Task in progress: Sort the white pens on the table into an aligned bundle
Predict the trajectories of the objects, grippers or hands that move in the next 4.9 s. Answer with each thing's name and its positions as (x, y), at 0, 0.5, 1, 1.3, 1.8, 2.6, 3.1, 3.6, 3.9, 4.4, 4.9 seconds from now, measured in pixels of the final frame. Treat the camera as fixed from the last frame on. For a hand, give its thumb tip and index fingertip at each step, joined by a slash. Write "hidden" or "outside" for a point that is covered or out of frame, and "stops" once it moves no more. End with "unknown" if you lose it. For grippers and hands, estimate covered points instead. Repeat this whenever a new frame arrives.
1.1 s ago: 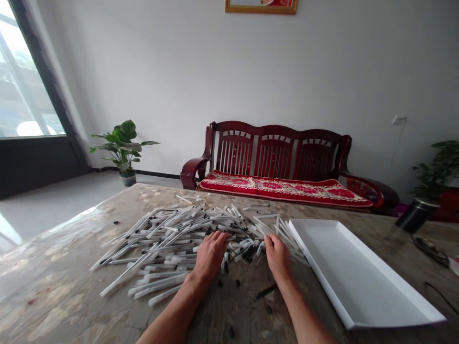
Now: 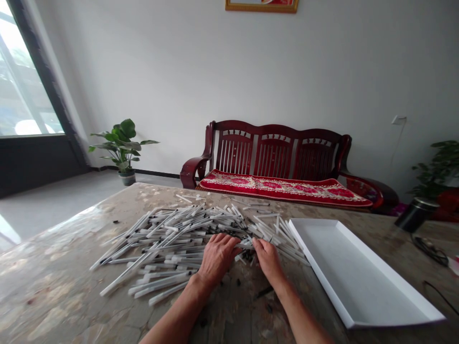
white pen: (242, 245) (281, 230) (293, 234) (281, 231) hidden hidden hidden hidden hidden hidden hidden
white pen: hidden hidden hidden hidden (223, 230) (240, 236) (231, 236) (239, 237) (233, 237) stops
left hand: (241, 249)/(240, 246) (233, 241)/(235, 239) (218, 237)/(228, 226) (221, 239)/(230, 233) (216, 234)/(219, 233) (225, 237)/(227, 237) (225, 236)/(228, 235) (227, 235)/(228, 238) (226, 234)/(226, 240) (226, 235)/(226, 241) (223, 233)/(222, 242)
right hand: (253, 238)/(254, 254) (275, 230)/(271, 237) (294, 233)/(294, 230) (282, 235)/(279, 231) (261, 242)/(256, 236) (259, 235)/(255, 236) (264, 233)/(263, 238) (256, 237)/(255, 237) (257, 235)/(255, 242) (254, 237)/(255, 243) (254, 238)/(254, 241)

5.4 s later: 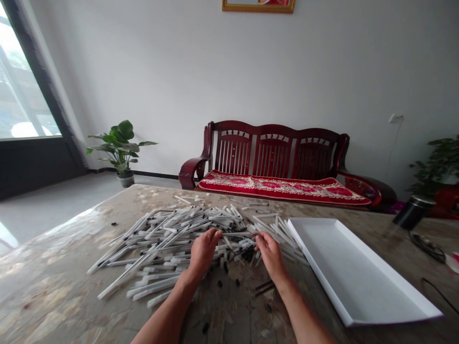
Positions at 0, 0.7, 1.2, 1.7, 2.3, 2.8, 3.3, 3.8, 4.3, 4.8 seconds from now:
white pen: (237, 234) (235, 238) (210, 225) (238, 232) (291, 232) hidden hidden hidden hidden hidden
white pen: hidden hidden hidden hidden hidden (214, 232) (238, 244) (240, 241) (222, 232) (231, 238)
left hand: (220, 232)/(219, 243) (223, 235)/(223, 243) (202, 225)/(203, 229) (220, 233)/(222, 237) (207, 238)/(208, 234) (219, 238)/(222, 236) (237, 249)/(237, 248) (236, 247)/(239, 247) (215, 225)/(214, 226) (223, 229)/(219, 232)
right hand: (255, 236)/(252, 236) (253, 238)/(253, 241) (268, 234)/(267, 236) (257, 237)/(253, 232) (289, 233)/(288, 231) (272, 234)/(269, 230) (245, 242)/(245, 257) (250, 238)/(248, 244) (249, 241)/(244, 245) (246, 243)/(247, 247)

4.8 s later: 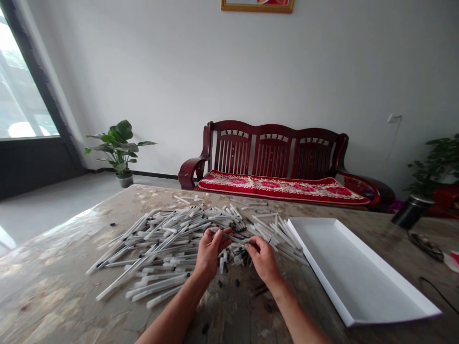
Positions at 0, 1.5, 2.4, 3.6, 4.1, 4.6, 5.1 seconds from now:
white pen: (231, 238) (230, 238) (222, 234) (284, 228) (282, 230) hidden hidden
white pen: hidden hidden hidden hidden hidden (197, 239) (237, 244)
left hand: (222, 229)/(219, 232) (225, 231)/(221, 235) (213, 226)/(209, 233) (205, 238)/(210, 237) (199, 242)/(205, 239) (201, 246)/(203, 247) (237, 249)/(238, 249)
right hand: (246, 243)/(246, 247) (248, 240)/(246, 250) (255, 241)/(253, 242) (286, 233)/(285, 229) (285, 235)/(281, 228) (277, 236)/(271, 231) (246, 242)/(245, 252)

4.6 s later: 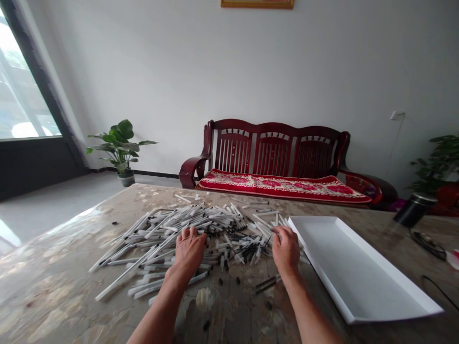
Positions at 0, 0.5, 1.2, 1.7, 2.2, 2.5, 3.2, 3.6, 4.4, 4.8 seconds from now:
white pen: (197, 237) (238, 242) (238, 241) (240, 243) (240, 243) (240, 243) (240, 240) (239, 242) (213, 226) (230, 235)
left hand: (202, 244)/(204, 245) (237, 247)/(239, 248) (236, 245)/(236, 247) (237, 247)/(237, 248) (238, 247)/(238, 248) (236, 246)/(239, 247) (234, 244)/(236, 247) (236, 245)/(238, 246) (211, 226)/(211, 224) (221, 227)/(215, 229)
right hand: (278, 234)/(271, 230) (247, 240)/(245, 250) (246, 242)/(242, 242) (246, 241)/(244, 247) (246, 242)/(242, 247) (247, 244)/(242, 241) (250, 241)/(246, 240) (248, 242)/(243, 242) (264, 233)/(261, 232) (246, 239)/(240, 250)

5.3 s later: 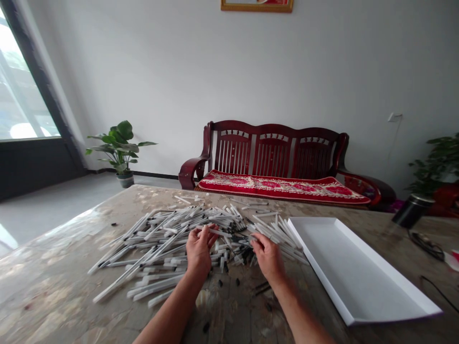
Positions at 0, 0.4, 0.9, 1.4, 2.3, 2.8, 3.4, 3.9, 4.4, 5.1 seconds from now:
white pen: (221, 232) (232, 238) (284, 230) hidden hidden hidden hidden hidden hidden hidden
white pen: hidden hidden hidden (204, 248) (234, 242) (238, 243) (238, 243) (239, 245) (240, 244) (225, 236)
left hand: (208, 224)/(203, 230) (225, 231)/(218, 235) (211, 239)/(213, 239) (208, 260)/(213, 257) (231, 246)/(233, 246) (237, 247)/(235, 248) (236, 246)/(235, 248) (236, 249)/(236, 250) (235, 248)/(239, 251) (218, 227)/(217, 228)
right hand: (252, 241)/(248, 236) (246, 243)/(240, 237) (283, 232)/(281, 229) (286, 232)/(283, 227) (245, 242)/(243, 251) (244, 245)/(241, 246) (247, 241)/(244, 247) (246, 242)/(244, 251) (247, 245)/(242, 243) (244, 242)/(236, 244)

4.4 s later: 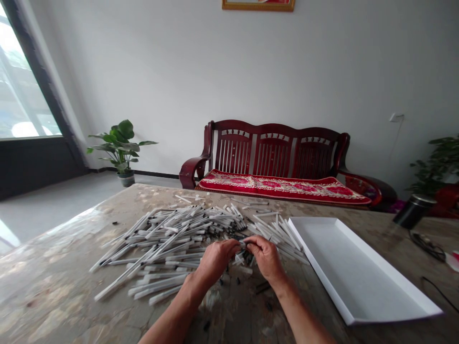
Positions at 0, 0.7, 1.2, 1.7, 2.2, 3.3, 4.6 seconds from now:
large pile of white pens: (171, 247) (171, 247) (171, 247) (171, 247) (171, 247) (171, 247) (162, 245)
white pen: (240, 244) (225, 236) (224, 234) (230, 235) (245, 237) (270, 227) hidden
left hand: (236, 247)/(240, 251) (219, 226)/(217, 227) (212, 223)/(208, 230) (223, 228)/(218, 231) (239, 240)/(236, 241) (231, 234)/(236, 227) (215, 242)/(219, 239)
right hand: (248, 244)/(243, 243) (245, 242)/(237, 243) (250, 241)/(246, 243) (250, 240)/(245, 236) (258, 233)/(254, 232) (278, 236)/(274, 228) (265, 254)/(260, 228)

